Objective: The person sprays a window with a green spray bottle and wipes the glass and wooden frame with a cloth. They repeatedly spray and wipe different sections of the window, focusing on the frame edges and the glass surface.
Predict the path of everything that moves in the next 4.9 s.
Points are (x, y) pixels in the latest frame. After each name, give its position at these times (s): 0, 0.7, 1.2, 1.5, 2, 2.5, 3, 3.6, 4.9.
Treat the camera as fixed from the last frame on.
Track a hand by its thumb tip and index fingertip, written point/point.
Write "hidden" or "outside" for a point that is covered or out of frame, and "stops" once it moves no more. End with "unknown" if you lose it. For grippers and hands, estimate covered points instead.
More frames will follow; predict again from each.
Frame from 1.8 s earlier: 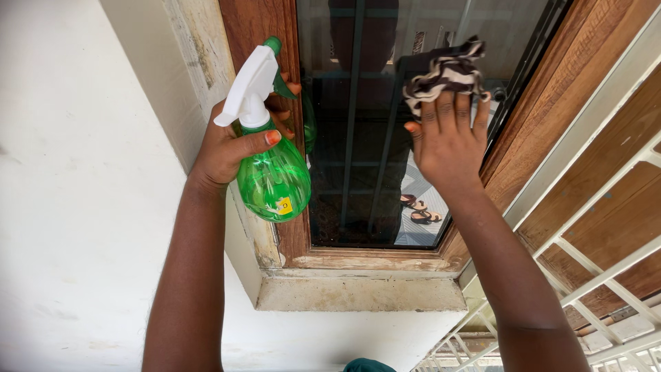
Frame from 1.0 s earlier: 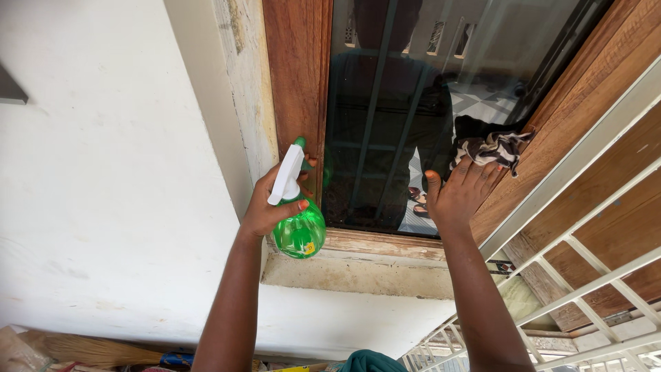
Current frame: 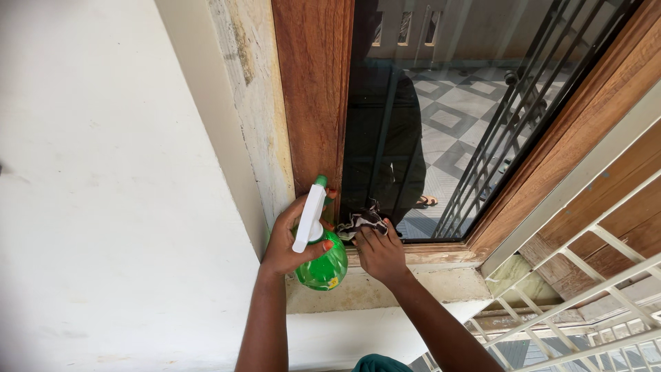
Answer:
dark brown and white striped cloth: (362, 225) (391, 242) (482, 239) (424, 184) (430, 169) (367, 201) (411, 208) (444, 140) (531, 112)
right hand: (356, 241)/(357, 231) (400, 234)/(415, 232) (514, 227)/(499, 219) (422, 195)/(436, 167) (394, 182)/(435, 148) (348, 209)/(341, 185) (395, 217)/(397, 200) (398, 168)/(441, 118) (479, 133)/(550, 85)

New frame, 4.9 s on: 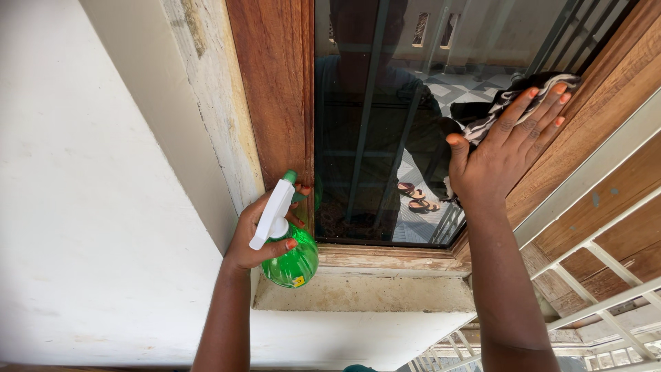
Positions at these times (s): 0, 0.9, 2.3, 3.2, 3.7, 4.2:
dark brown and white striped cloth: (511, 116) (444, 207) (379, 258) (352, 258) (400, 246) (424, 232)
right hand: (456, 136)/(533, 89) (408, 220)/(456, 192) (386, 270)/(368, 252) (326, 273)/(325, 246) (387, 251)/(404, 226) (385, 239)/(428, 217)

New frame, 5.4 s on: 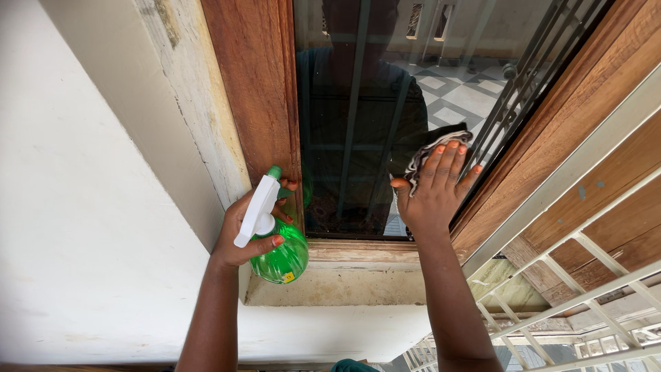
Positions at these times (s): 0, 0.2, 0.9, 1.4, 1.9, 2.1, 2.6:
dark brown and white striped cloth: (436, 160) (453, 180) (360, 181) (352, 58) (332, 178) (332, 210) (345, 249)
right hand: (395, 182)/(441, 147) (412, 191)/(469, 166) (339, 192)/(349, 161) (318, 76)/(320, 17) (327, 190)/(309, 163) (323, 221)/(311, 199) (338, 259)/(324, 239)

